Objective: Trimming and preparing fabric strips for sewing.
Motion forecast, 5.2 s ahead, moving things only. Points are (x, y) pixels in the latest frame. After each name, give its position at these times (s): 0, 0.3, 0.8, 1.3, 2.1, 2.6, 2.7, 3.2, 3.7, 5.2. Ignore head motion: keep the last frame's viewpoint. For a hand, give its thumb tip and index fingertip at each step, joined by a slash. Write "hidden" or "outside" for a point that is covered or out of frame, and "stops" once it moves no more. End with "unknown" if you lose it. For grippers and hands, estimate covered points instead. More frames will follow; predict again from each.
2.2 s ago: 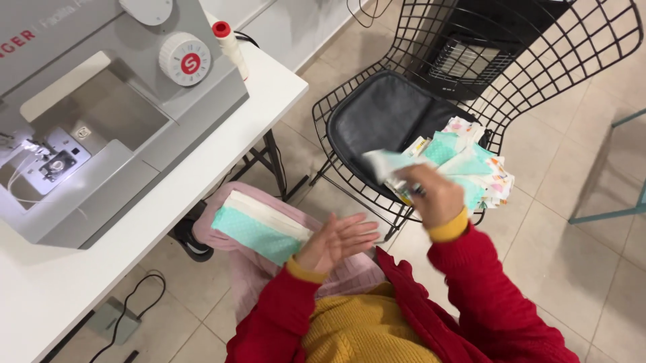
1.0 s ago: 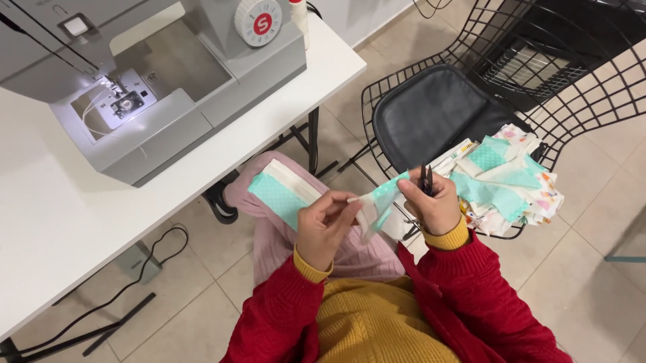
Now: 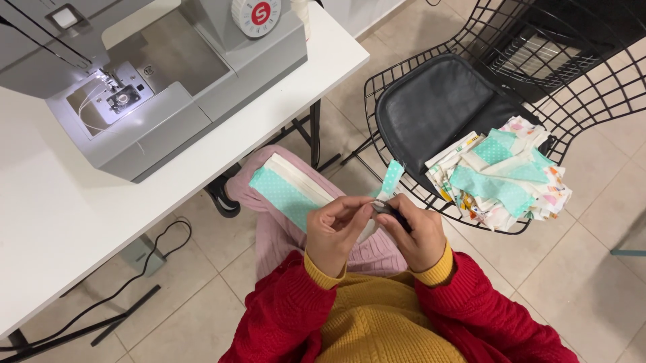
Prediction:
dark thread snips: (390, 211) (392, 212) (395, 209) (395, 215) (396, 215) (393, 213) (393, 213) (413, 213) (438, 192) (391, 228)
mint and white fabric strip: (384, 196) (385, 197) (393, 192) (391, 194) (396, 196) (399, 195) (399, 195) (392, 225) (376, 216) (364, 232)
left hand: (368, 209)/(373, 202) (371, 209)/(374, 203) (380, 210)/(381, 202) (375, 207)/(378, 201) (381, 210)/(384, 202) (384, 213)/(386, 204) (383, 211)/(385, 203) (386, 214)/(381, 193) (368, 219)/(360, 210) (362, 218)/(364, 209)
right hand: (378, 217)/(386, 211) (382, 215)/(386, 210) (390, 212)/(391, 212) (389, 219)/(390, 220) (392, 220)/(387, 220) (398, 214)/(397, 233) (397, 216)/(398, 233) (395, 215)/(396, 198) (420, 195)/(427, 171) (377, 235)/(382, 227)

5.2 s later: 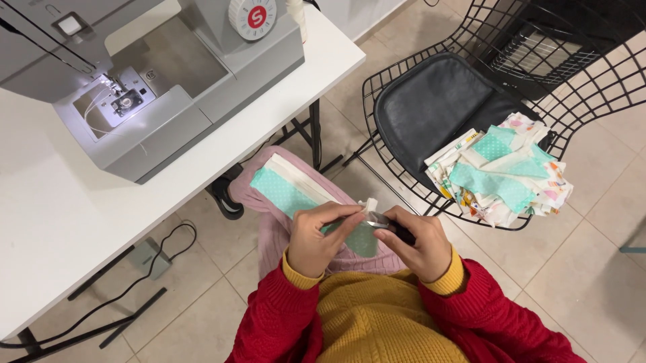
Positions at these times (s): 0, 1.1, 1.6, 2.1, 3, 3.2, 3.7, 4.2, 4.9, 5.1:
dark thread snips: (390, 226) (386, 238) (386, 238) (386, 239) (386, 238) (387, 238) (420, 235) (374, 219) (440, 169) (438, 176)
mint and white fabric strip: (362, 230) (363, 257) (362, 254) (362, 253) (363, 253) (363, 253) (361, 248) (321, 235) (294, 194) (301, 190)
mint and white fabric strip: (491, 185) (491, 185) (491, 185) (491, 185) (491, 185) (491, 185) (491, 185) (491, 185) (491, 185) (471, 176)
left hand: (360, 216)/(362, 207) (369, 234)/(360, 236) (372, 238)/(369, 237) (372, 238)/(369, 236) (374, 237)/(373, 236) (375, 238)/(374, 236) (370, 232)/(368, 231) (289, 209)/(290, 210) (262, 172)/(256, 163) (276, 169)/(271, 158)
right hand: (376, 233)/(380, 225) (394, 238)/(385, 249) (396, 239)/(384, 252) (392, 236)/(392, 254) (395, 236)/(389, 254) (396, 235)/(390, 254) (412, 244)/(409, 238) (356, 241)/(351, 227) (428, 173)/(426, 162) (485, 168)/(472, 156)

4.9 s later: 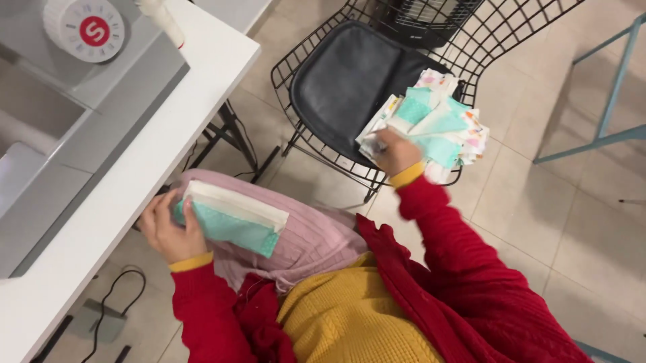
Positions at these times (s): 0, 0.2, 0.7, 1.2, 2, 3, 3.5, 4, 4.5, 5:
dark thread snips: (381, 147) (379, 156) (374, 184) (390, 186) (369, 200) (345, 229) (341, 226) (343, 229) (348, 230) (367, 220)
mint and white fabric strip: (426, 145) (411, 147) (364, 200) (335, 228) (346, 238) (331, 217) (340, 218) (343, 224) (350, 224) (339, 250)
left hand: (191, 201)/(179, 192) (203, 195)/(193, 186) (351, 218)/(339, 179) (323, 233)/(314, 226) (338, 227)/(330, 213) (317, 224)/(318, 215) (326, 228)/(329, 217) (328, 232)/(331, 220) (336, 238)/(336, 226) (330, 226)/(319, 210)
right hand: (370, 155)/(366, 144) (423, 135)/(408, 124) (376, 192)/(365, 179) (376, 207)/(374, 195) (355, 217)/(347, 192) (337, 238)/(335, 233) (351, 227)/(350, 245) (354, 231)/(348, 248) (362, 226)/(361, 250) (350, 229)/(346, 215)

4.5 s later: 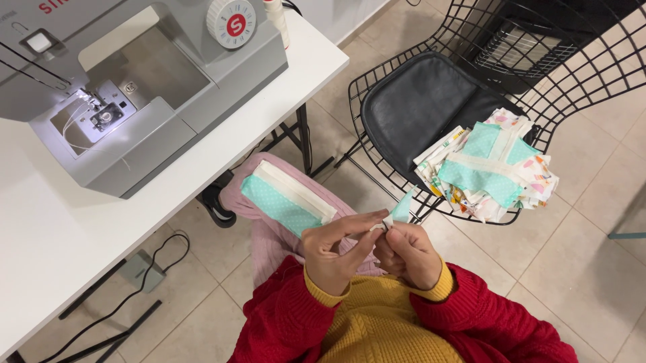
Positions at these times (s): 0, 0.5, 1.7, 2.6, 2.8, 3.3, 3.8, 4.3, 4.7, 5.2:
dark thread snips: (385, 232) (406, 222) (397, 205) (380, 224) (383, 224) (383, 223) (382, 221) (385, 224) (374, 217) (328, 205)
mint and white fabric strip: (394, 215) (382, 231) (358, 229) (350, 223) (353, 213) (350, 222) (353, 220) (348, 225) (330, 237) (286, 201)
left hand: (376, 230)/(378, 219) (372, 219)/(364, 204) (352, 216)/(347, 209) (352, 216)/(352, 207) (354, 217)/(353, 209) (357, 220)/(355, 212) (359, 221)/(357, 214) (355, 221)/(354, 214) (330, 220)/(331, 218) (255, 171)/(253, 168)
right hand: (399, 230)/(393, 254) (389, 227)/(387, 213) (375, 208)/(379, 201) (364, 231)/(369, 220) (366, 231)/(370, 224) (368, 231)/(377, 231) (370, 223)/(379, 231) (373, 234)/(382, 231) (364, 244)/(356, 225) (317, 219)/(323, 211)

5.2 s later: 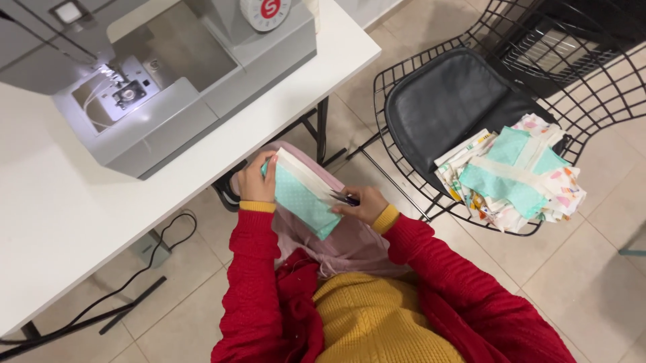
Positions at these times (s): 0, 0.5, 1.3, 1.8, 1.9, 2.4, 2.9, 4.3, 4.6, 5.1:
dark thread snips: (345, 199) (472, 165) (476, 192) (455, 202) (454, 204) (443, 220) (424, 224) (428, 224) (430, 227) (451, 234)
mint and white fabric strip: (504, 182) (515, 179) (463, 203) (442, 217) (444, 220) (439, 228) (430, 230) (443, 229) (443, 233) (430, 249)
left hand: (274, 157)/(271, 154) (273, 165)/(261, 152) (411, 207)/(397, 169) (407, 219)/(402, 210) (411, 223)/(404, 208) (394, 202)/(397, 197) (393, 206)/(396, 203) (402, 220)/(409, 209) (404, 223)/(410, 212) (398, 221)/(400, 213)
right hand: (333, 212)/(339, 204) (463, 167)/(465, 157) (455, 196)/(454, 184) (429, 201)/(434, 202) (427, 205)/(431, 203) (430, 222)/(432, 208) (408, 229)/(410, 219) (413, 226)/(413, 230) (415, 226)/(411, 229) (427, 245)/(432, 221)

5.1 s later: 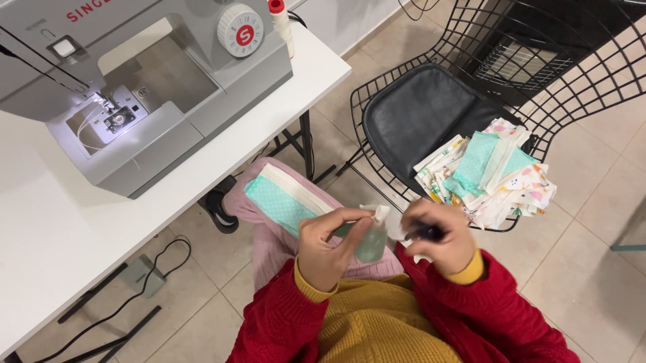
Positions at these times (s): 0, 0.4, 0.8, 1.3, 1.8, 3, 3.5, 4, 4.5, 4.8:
dark thread snips: (422, 232) (412, 214) (417, 202) (407, 205) (390, 227) (380, 226) (380, 224) (404, 206) (384, 200) (337, 217)
mint and white fabric strip: (371, 232) (364, 231) (360, 221) (381, 225) (368, 212) (380, 204) (388, 206) (375, 206) (330, 224) (288, 208)
left hand: (369, 222)/(371, 214) (338, 210)/(342, 212) (334, 226)/(340, 204) (372, 239)/(374, 219) (354, 215)/(358, 208) (366, 221)/(369, 207) (369, 221)/(369, 207) (365, 214)/(360, 196) (289, 228)/(287, 220) (260, 179)/(257, 173)
right hand: (400, 244)/(405, 222) (394, 233)/(392, 220) (397, 215)/(396, 203) (391, 220)/(392, 192) (383, 233)/(382, 221) (389, 229)/(383, 243) (392, 225)/(387, 246) (380, 217)/(381, 186) (369, 205)/(369, 200) (330, 224)/(330, 222)

